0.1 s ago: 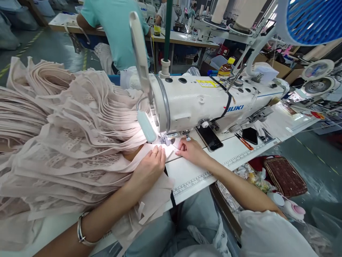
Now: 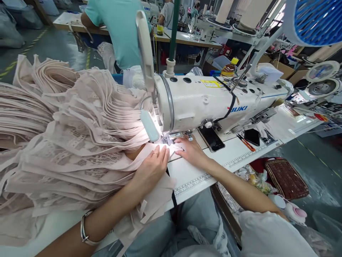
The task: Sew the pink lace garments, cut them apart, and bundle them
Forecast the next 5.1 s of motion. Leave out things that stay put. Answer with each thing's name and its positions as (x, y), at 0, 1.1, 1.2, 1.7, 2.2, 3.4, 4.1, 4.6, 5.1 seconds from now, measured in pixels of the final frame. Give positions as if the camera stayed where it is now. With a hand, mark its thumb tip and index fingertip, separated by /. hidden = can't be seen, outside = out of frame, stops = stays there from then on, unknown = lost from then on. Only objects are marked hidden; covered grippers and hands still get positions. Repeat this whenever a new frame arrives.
pink lace garment: (102, 158) (98, 156) (98, 155) (98, 157) (98, 156) (96, 145) (95, 151) (87, 154) (90, 154)
left hand: (160, 159)/(167, 149) (162, 162)/(171, 152) (162, 162)/(170, 152) (164, 160)/(170, 151) (167, 156)/(171, 154) (165, 153)/(170, 146) (160, 151)/(163, 151) (161, 149)/(164, 147) (163, 152)/(167, 152)
right hand: (176, 151)/(175, 146) (175, 148)/(174, 148) (174, 147)/(173, 148) (174, 154)/(168, 148) (175, 147)/(167, 144) (178, 145)/(166, 140) (179, 144)/(167, 141) (179, 147)/(166, 144) (171, 150)/(172, 153)

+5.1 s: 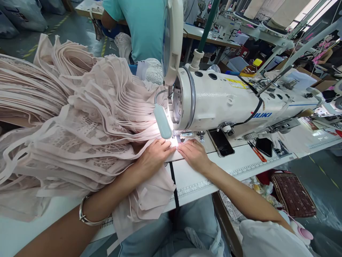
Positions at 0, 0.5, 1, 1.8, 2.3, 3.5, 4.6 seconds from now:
pink lace garment: (99, 143) (99, 144) (99, 139) (96, 134) (98, 133) (105, 128) (107, 129)
left hand: (171, 150)/(174, 150) (172, 150)/(174, 149) (169, 150)/(173, 148) (165, 150)/(173, 147) (167, 146)/(171, 143) (169, 144)/(170, 137) (169, 144)/(169, 136)
right hand: (179, 149)/(179, 152) (180, 146)/(178, 149) (186, 149)/(176, 151) (184, 150)/(176, 150) (183, 148)/(175, 146) (186, 143)/(177, 143) (187, 146)/(175, 142)

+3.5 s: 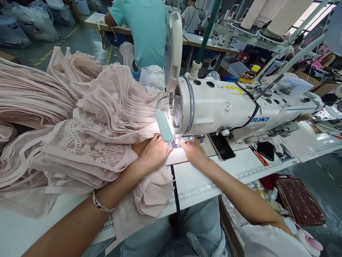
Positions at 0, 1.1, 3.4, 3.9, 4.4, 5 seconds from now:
pink lace garment: (99, 156) (99, 156) (114, 150) (109, 145) (109, 140) (114, 154)
left hand: (170, 147)/(171, 141) (170, 148)/(170, 139) (165, 158)/(169, 159) (162, 152)/(167, 154) (160, 152)/(172, 149) (167, 157)/(174, 151)

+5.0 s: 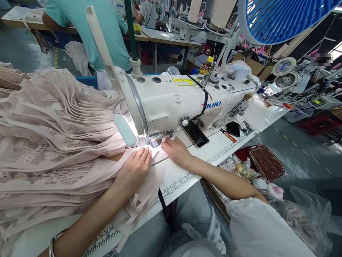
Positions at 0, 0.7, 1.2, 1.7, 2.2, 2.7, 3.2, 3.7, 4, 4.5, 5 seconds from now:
pink lace garment: (75, 175) (77, 174) (66, 176) (70, 177) (69, 177) (69, 176) (65, 167) (63, 163) (64, 162) (67, 159) (60, 167)
left hand: (143, 161)/(151, 152) (146, 163)/(153, 154) (147, 163)/(154, 154) (146, 162)/(156, 153) (149, 163)/(156, 153) (145, 160)/(148, 163) (150, 160)/(157, 151) (148, 159)/(156, 150) (149, 157)/(154, 149) (148, 156)/(152, 149) (143, 154)/(149, 151)
right hand: (164, 146)/(162, 148) (160, 153)/(162, 154) (168, 145)/(165, 146) (159, 151)/(159, 148) (156, 157)/(155, 151) (158, 150)/(153, 148) (164, 146)/(152, 143) (165, 146)/(152, 144) (163, 146)/(151, 143) (162, 146)/(152, 144) (163, 147)/(150, 148)

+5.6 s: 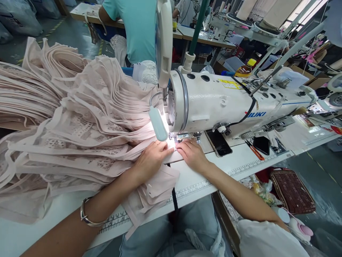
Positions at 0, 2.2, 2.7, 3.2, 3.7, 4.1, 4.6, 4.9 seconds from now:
pink lace garment: (96, 148) (152, 145) (149, 145) (140, 149) (96, 149) (93, 161) (94, 157) (93, 154)
right hand: (178, 148)/(176, 149) (180, 152)/(177, 154) (180, 152)/(176, 153) (180, 153)/(177, 155) (183, 151)/(174, 152) stops

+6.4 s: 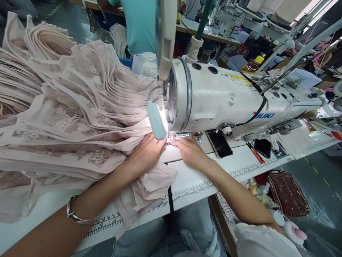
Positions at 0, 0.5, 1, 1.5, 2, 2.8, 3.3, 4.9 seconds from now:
pink lace garment: (88, 139) (89, 135) (96, 126) (100, 126) (99, 125) (101, 124) (97, 130) (96, 125)
pink lace garment: hidden (87, 150) (87, 150) (87, 150) (87, 150) (87, 150) (96, 154) (94, 148)
left hand: (164, 145)/(166, 143) (163, 145)/(163, 142) (162, 142)/(161, 142) (163, 143)/(164, 142) (163, 142)/(163, 143) (163, 142)/(165, 141) (153, 144)/(156, 144) (161, 153)/(167, 151)
right hand: (182, 148)/(169, 144) (182, 146)/(172, 141) (185, 144)/(175, 144) (184, 146)/(173, 141) (184, 146)/(173, 141) (183, 148)/(172, 144) (165, 173)/(168, 165) unknown

